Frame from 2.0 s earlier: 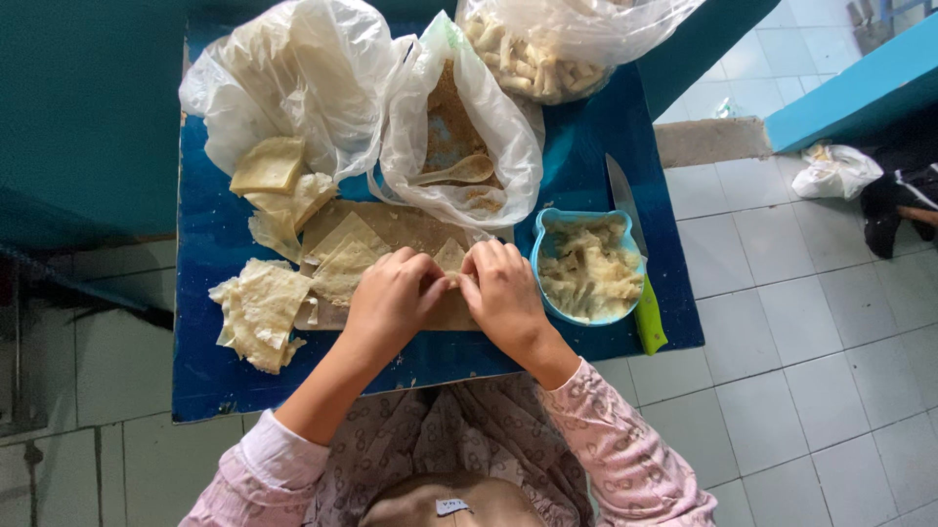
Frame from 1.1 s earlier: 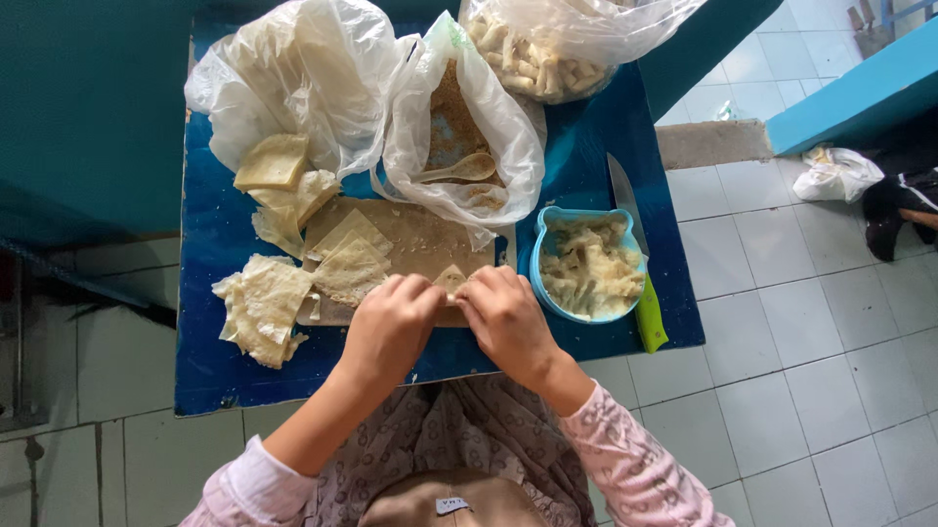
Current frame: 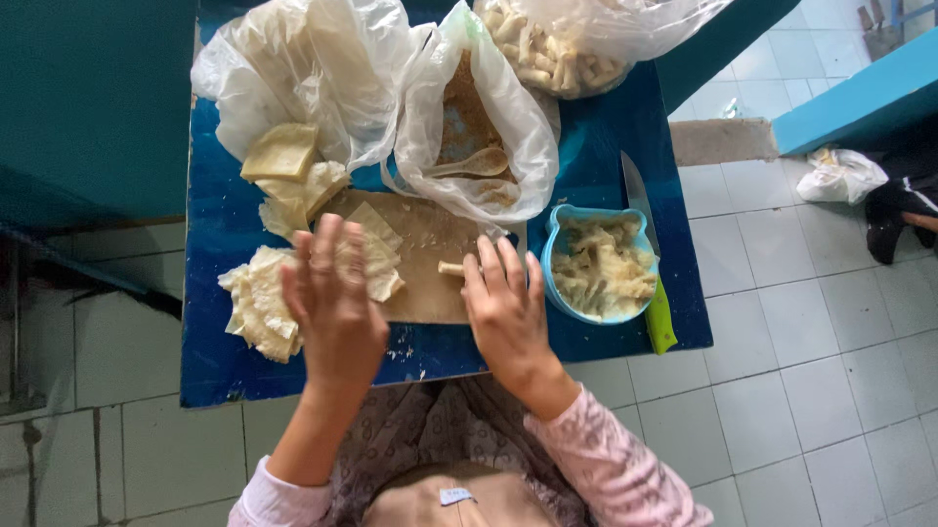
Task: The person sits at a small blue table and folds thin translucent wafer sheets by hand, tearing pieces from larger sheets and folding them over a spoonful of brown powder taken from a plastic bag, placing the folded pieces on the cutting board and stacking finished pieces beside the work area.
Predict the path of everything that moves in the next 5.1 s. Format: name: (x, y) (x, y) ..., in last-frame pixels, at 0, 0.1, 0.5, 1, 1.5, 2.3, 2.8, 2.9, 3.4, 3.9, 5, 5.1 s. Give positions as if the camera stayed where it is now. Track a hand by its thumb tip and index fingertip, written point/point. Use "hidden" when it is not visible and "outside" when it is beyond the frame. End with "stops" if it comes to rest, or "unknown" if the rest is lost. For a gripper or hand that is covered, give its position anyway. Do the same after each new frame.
small rolled wafer sheet: (454, 269) (453, 268) outside hidden hidden hidden hidden hidden hidden hidden hidden hidden
triangular translucent wafer sheet: hidden hidden hidden hidden hidden (293, 285) (311, 276) (307, 271) (284, 278) (248, 311) (476, 334) (483, 328)
thin torn wafer sheet: hidden hidden hidden hidden hidden hidden hidden hidden (329, 256) (282, 300) stops
left hand: (353, 296)/(355, 234) (332, 286)/(312, 232) (346, 275)/(321, 236) (352, 242)/(348, 239) (354, 257)/(348, 257) (287, 307)/(269, 305) (290, 299)/(284, 276) (308, 290)/(310, 267) (262, 306)/(274, 282) (239, 331)/(230, 313) (467, 339)/(470, 327) (477, 342)/(480, 330)
right hand: (470, 291)/(471, 256) (469, 277)/(467, 248) outside (398, 309)/(386, 295) (434, 289)/(414, 265) (309, 324)/(314, 302) (335, 259)/(334, 260) (331, 268)/(325, 273) (386, 227)/(376, 230) (328, 307)/(286, 284) (496, 338)/(481, 336) (498, 337)/(490, 334)

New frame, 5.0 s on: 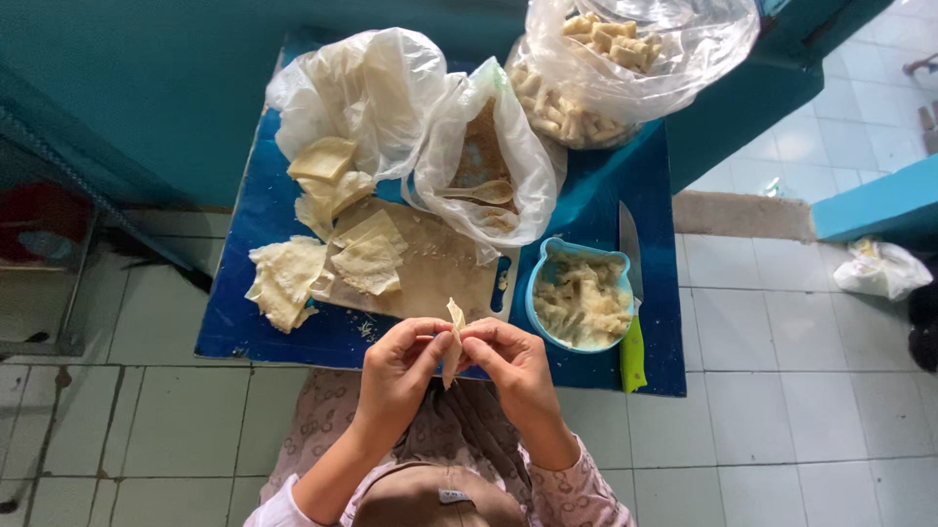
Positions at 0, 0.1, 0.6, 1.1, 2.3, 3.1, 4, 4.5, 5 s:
triangular translucent wafer sheet: (453, 337) (461, 334) (482, 336) (497, 333) (464, 350) (454, 272) (484, 262) (378, 283) (395, 285)
pale translucent wafer piece: hidden hidden hidden hidden hidden (343, 357) (290, 299) (279, 273) (289, 268)
left hand: (444, 339)/(449, 330) (452, 344)/(458, 335) (473, 366)/(474, 351) (493, 358)/(493, 342) (420, 355)/(416, 360) (322, 349)/(309, 345) (273, 294)/(258, 268) (275, 267)/(250, 228) (268, 265)/(263, 244)
right hand: (470, 344)/(457, 340) (473, 343)/(466, 339) (492, 357)/(493, 348) (508, 356)/(508, 344) (517, 332)/(509, 331) (432, 330)/(429, 297) (496, 251)/(497, 251) (400, 292)/(399, 276) (423, 283)/(429, 282)

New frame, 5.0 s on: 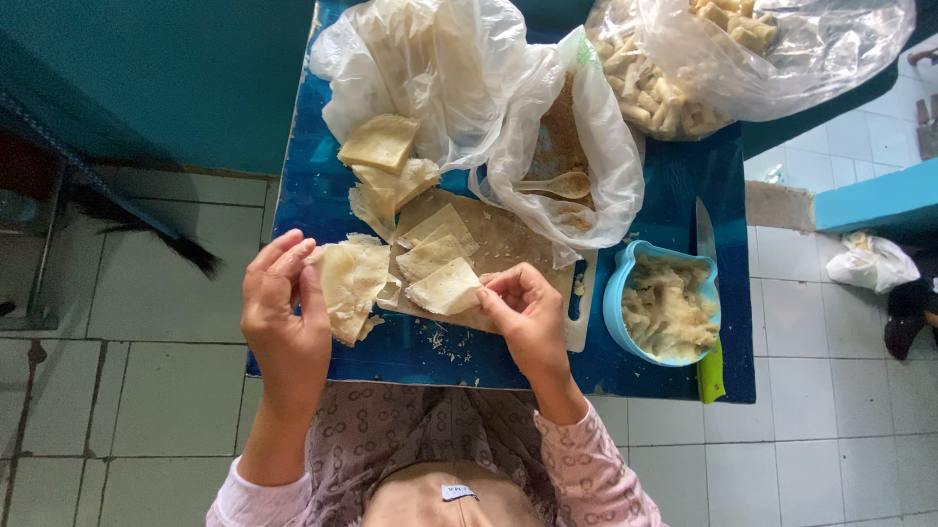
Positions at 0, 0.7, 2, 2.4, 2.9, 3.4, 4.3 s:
triangular translucent wafer sheet: (446, 287) (531, 262) (458, 353) (444, 319) (433, 291) (443, 290) (443, 290)
left hand: (314, 267)/(310, 244) (402, 266)/(394, 259) (439, 329)/(456, 313) (430, 325)/(430, 286) (412, 294)/(407, 286) (401, 297)/(397, 282) (412, 303)/(408, 285)
right hand: (480, 288)/(486, 286) (460, 298)/(474, 293) (481, 346)/(479, 328) (466, 314)/(466, 311) (453, 291)/(456, 285) (637, 370)/(631, 347) (612, 383)/(628, 359)

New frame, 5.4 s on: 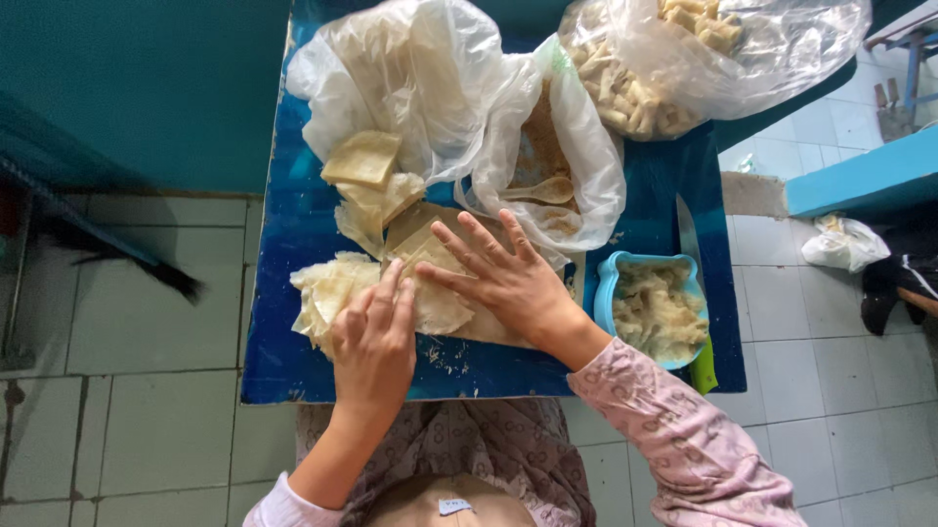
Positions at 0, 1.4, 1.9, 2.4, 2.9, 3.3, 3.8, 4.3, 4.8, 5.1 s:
triangular translucent wafer sheet: (440, 306) (440, 306) (440, 306) (440, 306) (440, 306) (434, 309) (525, 313) stops
small beige plastic spoon: (542, 192) (542, 192) (542, 192) (542, 192) (542, 192) (542, 192) (542, 192) (573, 172) (603, 153) (551, 118)
left hand: (406, 316)/(405, 282) (380, 302)/(386, 277) (405, 312)/(406, 283) (407, 316)/(408, 283) (403, 308)/(402, 280) (391, 309)/(396, 279) (389, 309)/(393, 278) (392, 307)/(389, 276) (400, 315)/(396, 288) (404, 314)/(402, 288)
right hand: (476, 273)/(415, 261) (608, 366)/(621, 357) (460, 274)/(425, 242) (466, 258)/(423, 225) (458, 312)/(466, 270) (455, 311)/(468, 264) (551, 305)/(571, 258) (516, 192)/(507, 142) (592, 161)/(595, 158) (559, 120)/(559, 119)

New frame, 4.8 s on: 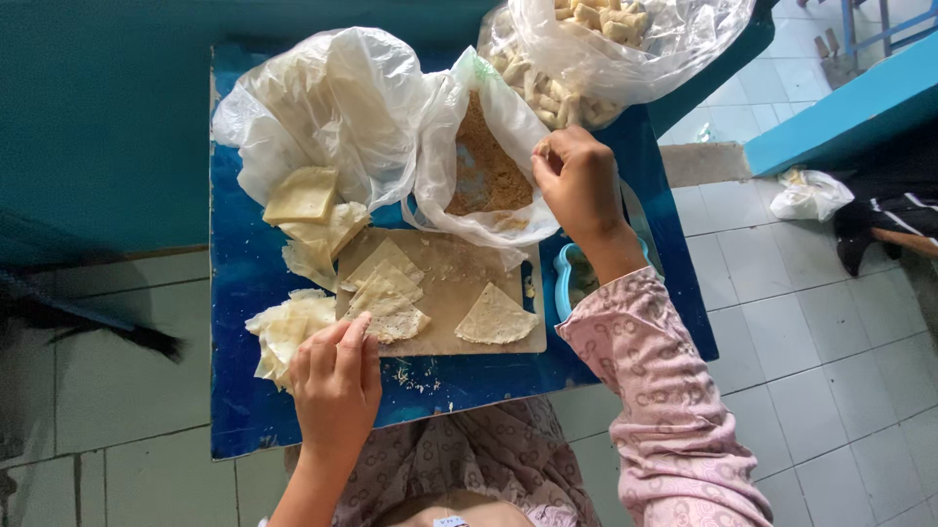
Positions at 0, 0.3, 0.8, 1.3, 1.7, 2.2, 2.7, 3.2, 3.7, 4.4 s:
triangular translucent wafer sheet: (494, 318) (494, 318) (494, 318) (494, 318) (494, 318) (473, 325) (475, 324) (480, 325) (477, 322) (472, 318)
small beige plastic spoon: (542, 149) (487, 123) (487, 141) (498, 189) (509, 189) (501, 311) (491, 330) (505, 215) (436, 159) (436, 159)
left hand: (372, 342)/(362, 316) (376, 340)/(369, 315) (381, 344)/(375, 324) (458, 333)/(443, 330) (470, 330)/(452, 328) (442, 334)/(430, 304) (444, 336)/(432, 303) (451, 328)/(449, 303) (462, 342)/(456, 330) (462, 346)/(467, 322)
right hand: (536, 158)/(537, 155) (497, 123)/(497, 122) (499, 150)/(497, 145) (517, 168)/(507, 175) (549, 171)/(535, 178) (543, 295)/(526, 299) (519, 361)/(513, 344) (524, 273)/(519, 240) (500, 326)/(509, 323) (485, 339)/(481, 325)

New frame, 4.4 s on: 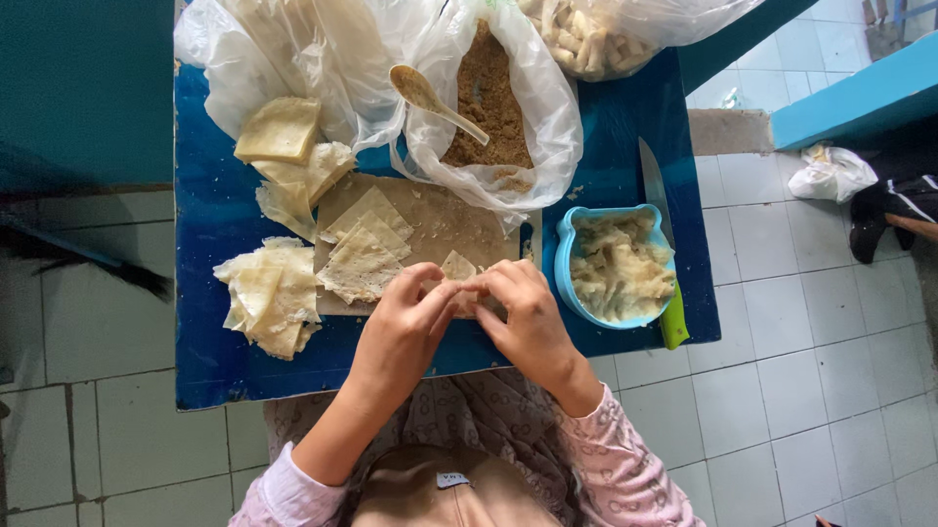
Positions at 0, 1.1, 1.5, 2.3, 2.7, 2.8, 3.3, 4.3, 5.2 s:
left hand: (450, 311)/(455, 286) (440, 315)/(442, 297) (447, 287)/(435, 281) (445, 301)/(435, 295) (435, 317)/(444, 286) (440, 313)/(444, 287) (429, 307)/(437, 264) (318, 257)/(311, 254) (334, 244)/(331, 237)
right hand: (473, 304)/(470, 289) (465, 300)/(464, 291) (462, 285)/(471, 279) (462, 299)/(466, 292) (465, 307)/(458, 286) (464, 308)/(458, 286) (476, 302)/(466, 270) outside (514, 263)/(495, 231)

